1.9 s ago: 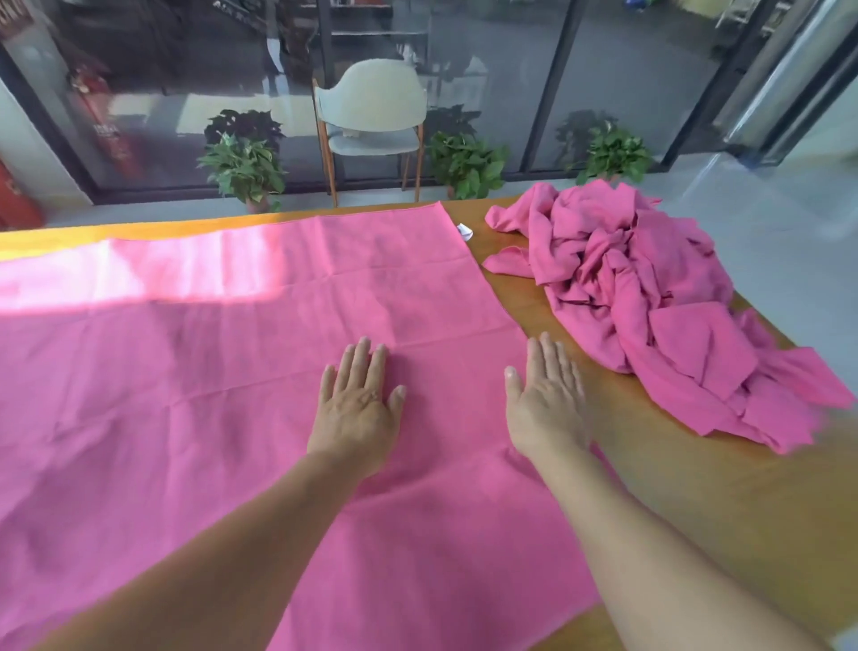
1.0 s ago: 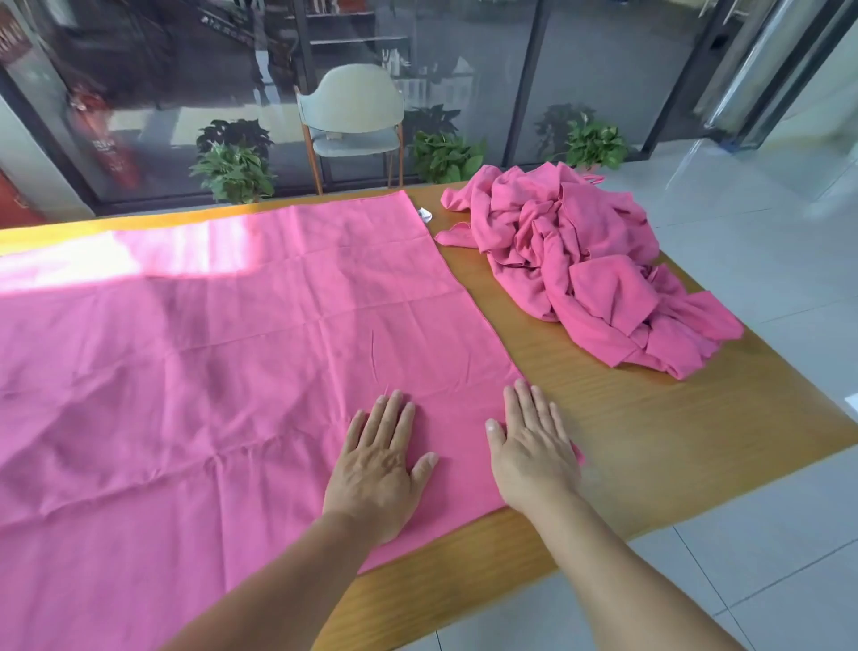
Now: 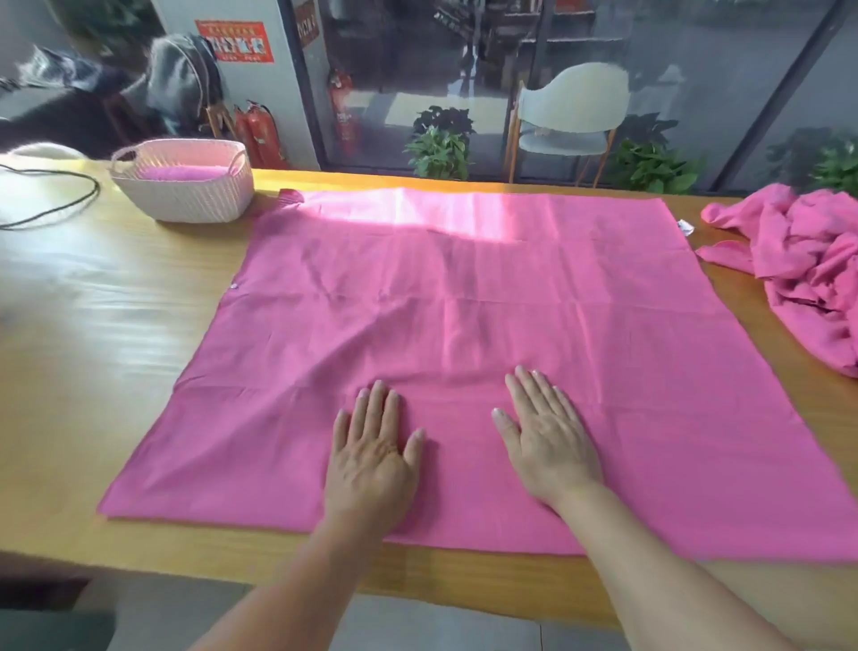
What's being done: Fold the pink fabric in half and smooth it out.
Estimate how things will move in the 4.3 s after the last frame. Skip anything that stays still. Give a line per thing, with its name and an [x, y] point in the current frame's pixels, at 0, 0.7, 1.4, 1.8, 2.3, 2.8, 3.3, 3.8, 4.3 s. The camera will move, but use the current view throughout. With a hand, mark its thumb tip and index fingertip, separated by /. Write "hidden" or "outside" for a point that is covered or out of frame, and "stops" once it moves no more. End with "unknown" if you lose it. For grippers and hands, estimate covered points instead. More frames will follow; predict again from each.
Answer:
pink fabric sheet: [469, 336] [456, 337] [465, 318] [470, 303] [455, 289] [457, 303] [457, 300] [470, 361] [488, 407]
left hand: [414, 427]/[386, 383] [433, 558]/[439, 511] [455, 420]/[441, 426] [447, 284]/[430, 293] [440, 158]/[429, 168] [440, 182]/[428, 187] [466, 203]/[460, 207] [493, 282]/[478, 254] [480, 339]/[475, 321]
right hand: [501, 408]/[514, 368] [455, 500]/[467, 499] [559, 436]/[557, 442] [572, 288]/[577, 301] [519, 162]/[524, 173] [506, 187]/[514, 193] [487, 205]/[484, 201] [501, 279]/[507, 254] [509, 336]/[517, 320]

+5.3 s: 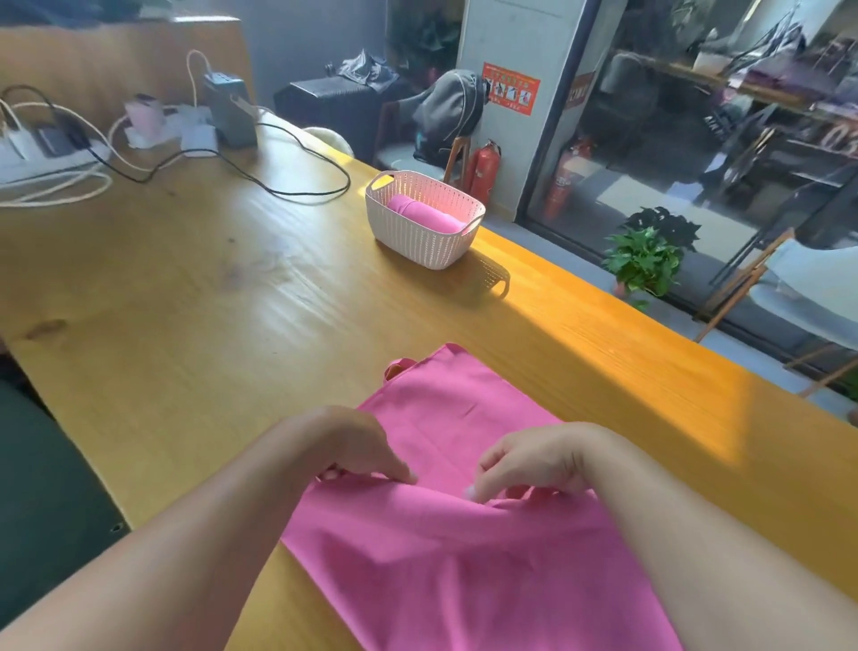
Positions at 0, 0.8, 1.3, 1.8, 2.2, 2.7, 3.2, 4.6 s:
pink fabric sheet: [536, 591] [488, 530] [481, 515] [481, 518] [489, 519] [493, 517] [476, 526] [557, 595]
left hand: [415, 473]/[375, 475] [379, 390]/[404, 376] [382, 386]/[412, 368] [351, 416]/[342, 428] [359, 442]/[340, 444] [327, 433]/[302, 456] [318, 445]/[298, 436] [273, 477]/[267, 489]
right hand: [464, 499]/[484, 504] [408, 388]/[416, 434] [416, 387]/[409, 411] [436, 333]/[444, 341] [440, 331]/[442, 335] [449, 324]/[452, 337] [434, 335]/[450, 345] [444, 491]/[457, 437]

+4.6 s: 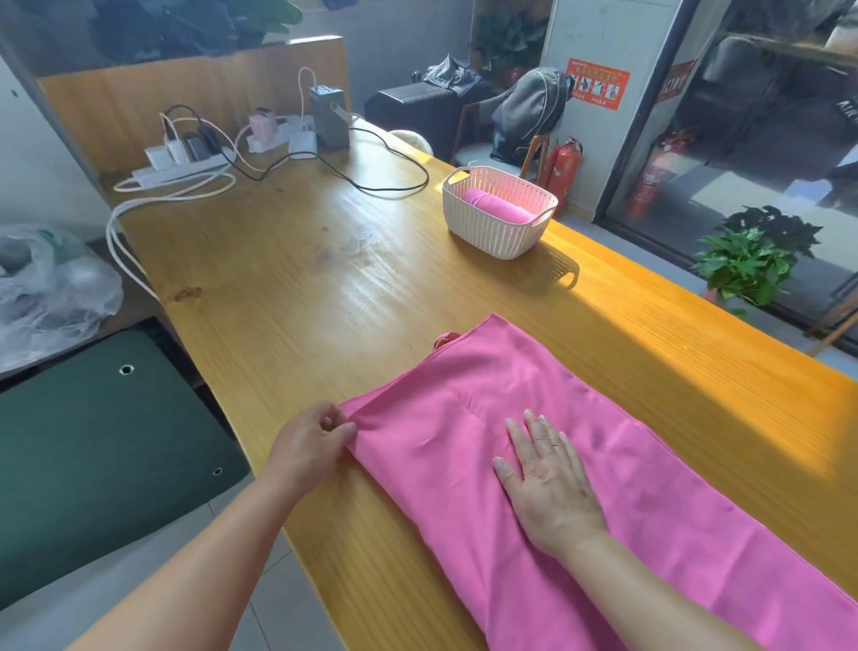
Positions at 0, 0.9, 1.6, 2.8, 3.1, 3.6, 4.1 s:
pink fabric sheet: [603, 564] [610, 550] [656, 570] [620, 533] [599, 512] [589, 492] [632, 553]
left hand: [352, 424]/[347, 432] [436, 424]/[419, 378] [524, 370]/[520, 338] [546, 312]/[536, 294] [479, 322]/[449, 317] [460, 311]/[454, 291] [525, 358]/[515, 320]
right hand: [499, 455]/[515, 410] [503, 447]/[513, 404] [664, 480]/[678, 463] [648, 414]/[652, 415] [532, 346]/[535, 322] [506, 334]/[522, 310] [633, 427]/[672, 413]

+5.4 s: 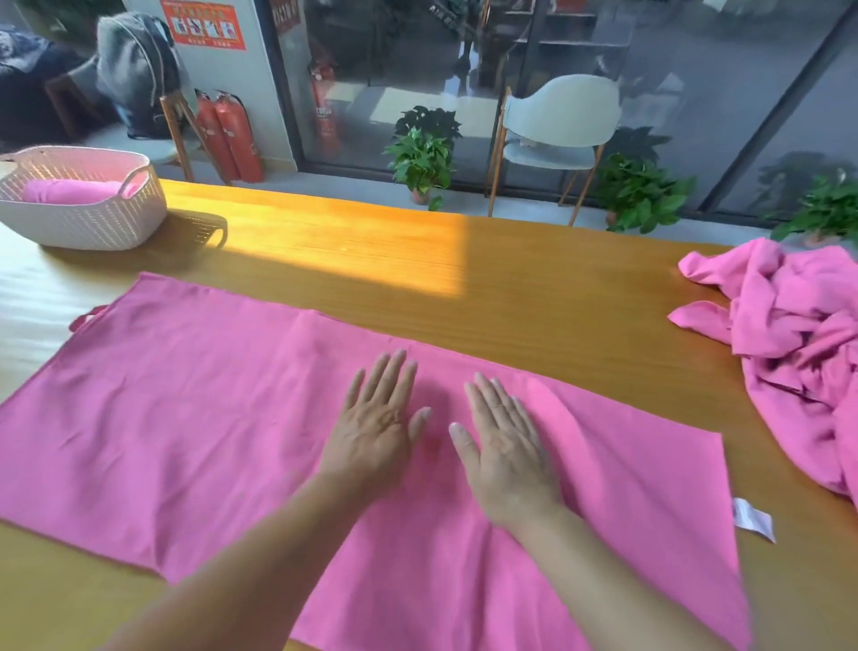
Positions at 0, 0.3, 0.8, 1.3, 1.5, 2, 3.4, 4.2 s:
pink fabric sheet: [362, 470] [380, 473] [402, 474] [402, 477] [401, 475] [399, 470] [404, 461] [407, 471]
left hand: [423, 407]/[405, 356] [448, 423]/[427, 371] [515, 448]/[532, 416] [549, 446]/[516, 382] [562, 459]/[544, 398] [569, 467]/[546, 400] [586, 434]/[560, 371] [577, 452]/[557, 392]
right hand: [458, 423]/[473, 375] [577, 434]/[587, 395] [607, 527]/[614, 537] [647, 537]/[679, 543] [673, 513]/[718, 511] [685, 488]/[700, 497] [726, 440]/[741, 418] [602, 498]/[613, 445]

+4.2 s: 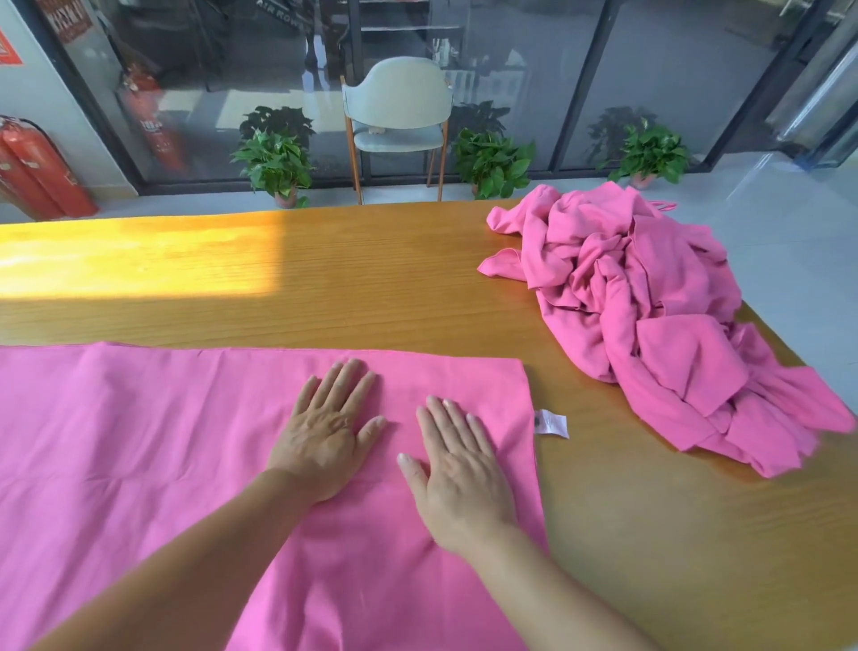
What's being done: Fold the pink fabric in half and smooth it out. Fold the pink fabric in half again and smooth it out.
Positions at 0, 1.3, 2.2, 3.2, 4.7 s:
pink fabric sheet: [201, 483] [143, 527] [145, 535] [139, 553] [188, 514]
left hand: [383, 413]/[369, 362] [331, 549]/[327, 464] [175, 590]/[158, 564] outside outside
right hand: [405, 447]/[422, 396] [569, 629]/outside [559, 602]/[576, 642] [545, 639]/outside [132, 601]/[164, 595]

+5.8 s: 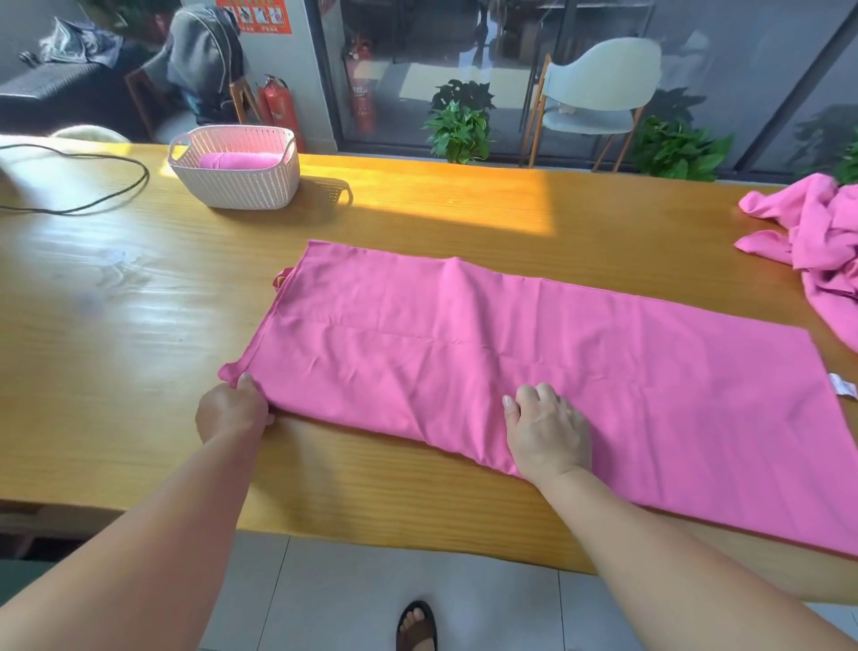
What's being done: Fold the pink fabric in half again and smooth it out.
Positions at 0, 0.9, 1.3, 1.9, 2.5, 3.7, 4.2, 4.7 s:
pink fabric sheet: [536, 369] [535, 371] [539, 368] [528, 369] [524, 370] [526, 366] [522, 366] [513, 363]
left hand: [237, 378]/[258, 403] [254, 382]/[249, 374] [258, 381]/[251, 383] [257, 380]/[243, 381] [247, 380]/[243, 380] [222, 377]/[229, 388] [410, 373]/[405, 338] [420, 351]/[406, 314]
right hand: [511, 398]/[522, 411] [512, 402]/[524, 416] [514, 404]/[524, 419] [512, 405]/[523, 418] [510, 403]/[521, 413] [441, 385]/[449, 369] [400, 401]/[411, 357] [431, 364]/[442, 329]

